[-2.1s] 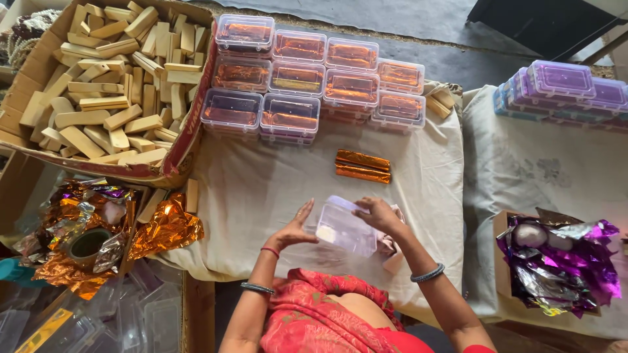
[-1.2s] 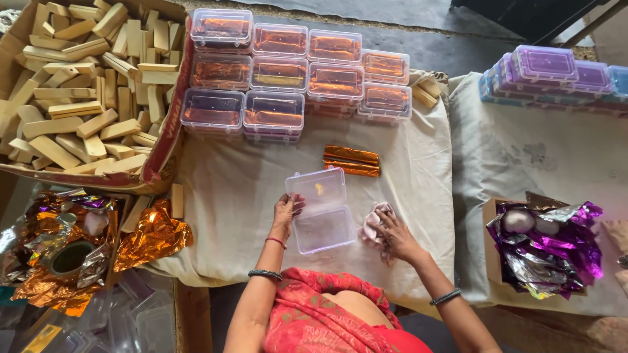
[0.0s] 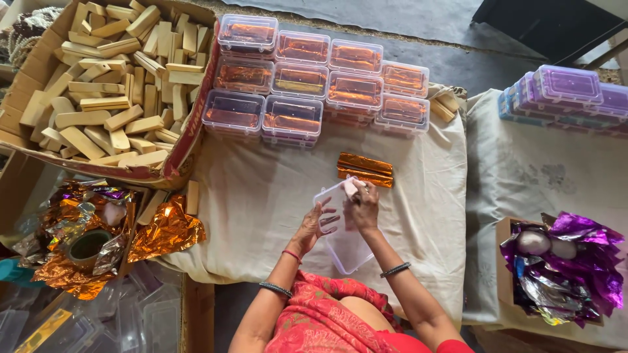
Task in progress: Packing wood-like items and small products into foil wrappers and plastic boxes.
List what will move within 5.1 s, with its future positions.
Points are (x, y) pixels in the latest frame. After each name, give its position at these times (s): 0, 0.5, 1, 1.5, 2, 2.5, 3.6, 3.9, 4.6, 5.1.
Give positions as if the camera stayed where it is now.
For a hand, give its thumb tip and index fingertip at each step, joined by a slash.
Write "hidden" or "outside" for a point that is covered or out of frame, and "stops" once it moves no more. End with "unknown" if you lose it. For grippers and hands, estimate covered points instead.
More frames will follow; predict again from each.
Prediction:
clear hinged plastic box: (346, 226) (345, 217) (339, 202) (332, 211) (333, 197) (329, 192) (320, 195) (321, 195) (298, 187) (299, 184)
pale pink wiping cloth: (351, 189) (350, 189) (321, 223) (356, 212) (322, 229) (328, 206) (319, 210) (311, 229) (296, 237) (305, 214)
left hand: (317, 203)/(330, 198) (317, 200)/(329, 193) (314, 197)/(317, 187) (315, 215)/(317, 217) (317, 200)/(325, 198) (316, 198)/(317, 196) (309, 199)/(309, 193) (309, 201)/(308, 194) (279, 196)/(286, 189) (285, 198)/(289, 190)
right hand: (347, 199)/(345, 184) (352, 194)/(352, 176) (326, 231)/(318, 217) (359, 224)/(352, 207) (322, 235)/(317, 218) (321, 213)/(330, 192) (316, 211)/(321, 195) (308, 231)/(311, 221) (296, 231)/(283, 212) (309, 210)/(306, 190)

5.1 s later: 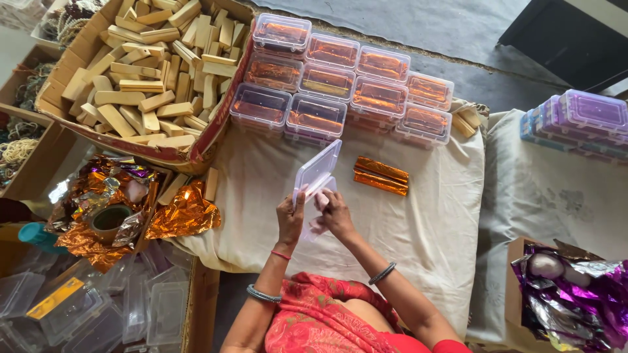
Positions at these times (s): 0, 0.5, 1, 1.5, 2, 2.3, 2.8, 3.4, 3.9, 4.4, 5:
clear hinged plastic box: (317, 181) (313, 179) (338, 187) (318, 183) (295, 178) (300, 189) (301, 191) (277, 200) (328, 213) (333, 218) (328, 221)
pale pink wiping cloth: (320, 211) (307, 223) (326, 210) (308, 244) (309, 206) (312, 209) (306, 247) (398, 237) (439, 243) (396, 219) (269, 175)
left hand: (303, 193)/(306, 187) (297, 190)/(302, 183) (324, 199)/(324, 193) (302, 197)/(303, 191) (282, 197)/(286, 190) (288, 200)/(291, 194) (286, 206)/(289, 198) (255, 203)/(262, 198) (304, 205)/(312, 205) (324, 218)/(303, 197) (323, 240)/(316, 211)
right hand: (323, 209)/(322, 189) (306, 230)/(297, 216) (327, 217)/(324, 213) (313, 240)/(299, 226) (305, 202)/(303, 188) (308, 208)/(308, 194) (296, 240)/(288, 226) (396, 231)/(392, 221) (438, 251)/(443, 235) (397, 213)/(403, 198) (283, 177)/(272, 155)

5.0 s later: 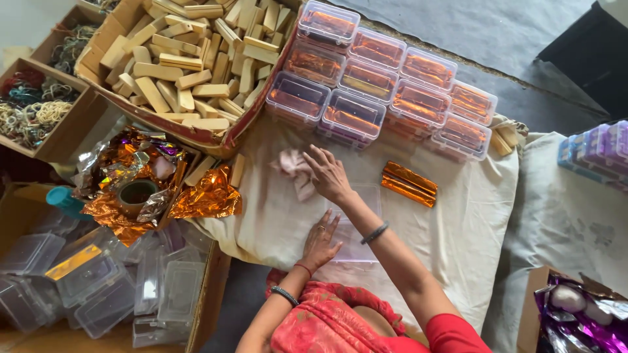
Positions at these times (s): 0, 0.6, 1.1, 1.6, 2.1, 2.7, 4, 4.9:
clear hinged plastic box: (351, 226) (385, 228) (421, 222) stops
orange foil-wrapped bar: (407, 191) (407, 191) (407, 191) (407, 191) (405, 192) (406, 195) (363, 237) (372, 245)
left hand: (342, 243)/(339, 214) (347, 235)/(351, 212) (337, 232)/(338, 216) (336, 234)/(338, 216) (336, 234)/(339, 216) (335, 234)/(338, 216) (344, 233)/(350, 217) (347, 237)/(349, 230)
right hand: (313, 176)/(305, 152) (384, 245)/(390, 241) (399, 234)/(401, 232) (409, 202)/(411, 189) (405, 197)/(406, 191) (401, 204)/(408, 194) (370, 246)/(369, 235) (395, 255)/(395, 245)

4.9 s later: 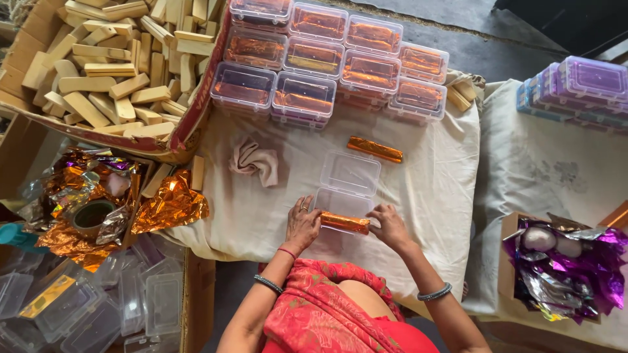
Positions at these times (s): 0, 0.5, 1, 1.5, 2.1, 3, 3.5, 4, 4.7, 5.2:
orange foil-wrapped bar: (375, 149) (375, 149) (375, 149) (375, 149) (374, 149) (384, 157) (373, 189) (350, 206) (359, 205) (357, 202)
left hand: (319, 219)/(320, 212) (319, 218)/(318, 214) (319, 216)/(319, 211) (316, 213)/(311, 201) (319, 215)/(315, 209) (316, 213)/(313, 209) (319, 201)/(317, 197) (336, 213)/(339, 194) (336, 198)/(335, 193) (330, 199)/(333, 191)
right hand: (368, 227)/(367, 217) (365, 231)/(362, 228) (365, 229)/(365, 220) (372, 213)/(373, 207) (383, 152)/(385, 144) (392, 168)/(397, 161) (383, 200)/(382, 195) (358, 214)/(361, 204) (381, 215)/(382, 207) (377, 211)/(378, 203)

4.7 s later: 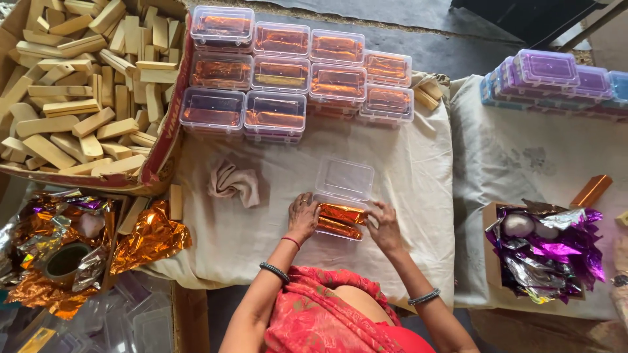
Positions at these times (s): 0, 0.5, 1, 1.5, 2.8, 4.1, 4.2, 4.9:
left hand: (319, 208)/(318, 203) (314, 210)/(316, 202) (328, 219)/(331, 201) (324, 215)/(329, 203) (324, 214)/(324, 202) (316, 210)/(316, 202) (316, 214)/(318, 207) (322, 222)/(319, 202)
right hand: (365, 220)/(365, 212) (361, 217)/(361, 208) (352, 226)/(354, 208) (351, 225)/(356, 208) (353, 217)/(359, 217) (361, 220)/(364, 211) (361, 220)/(362, 213) (367, 207)/(372, 199)

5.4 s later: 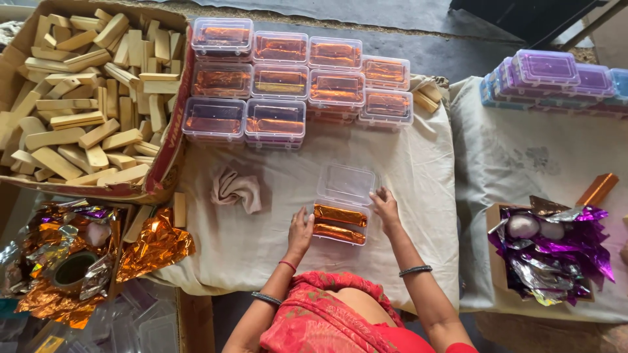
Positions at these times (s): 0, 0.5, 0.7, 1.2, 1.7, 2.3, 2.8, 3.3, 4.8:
orange foil-wrapped bar: (339, 233) (344, 216) (345, 213) (347, 214) (348, 216) (350, 219) (349, 216) stops
orange foil-wrapped bar: (341, 215) (345, 199) (346, 198) stops
left hand: (312, 215)/(305, 205) (302, 201)/(317, 202) (315, 201)/(319, 202) (321, 209)/(320, 202) (320, 211)/(318, 204) (323, 213)/(320, 207) (325, 212)/(321, 205) (323, 211)/(319, 204) (331, 222)/(329, 200)
right hand: (372, 193)/(382, 186) (367, 200)/(368, 187) (366, 209)/(378, 189) (367, 210)/(375, 197) (367, 211)/(371, 204) (368, 215)/(373, 206) stops

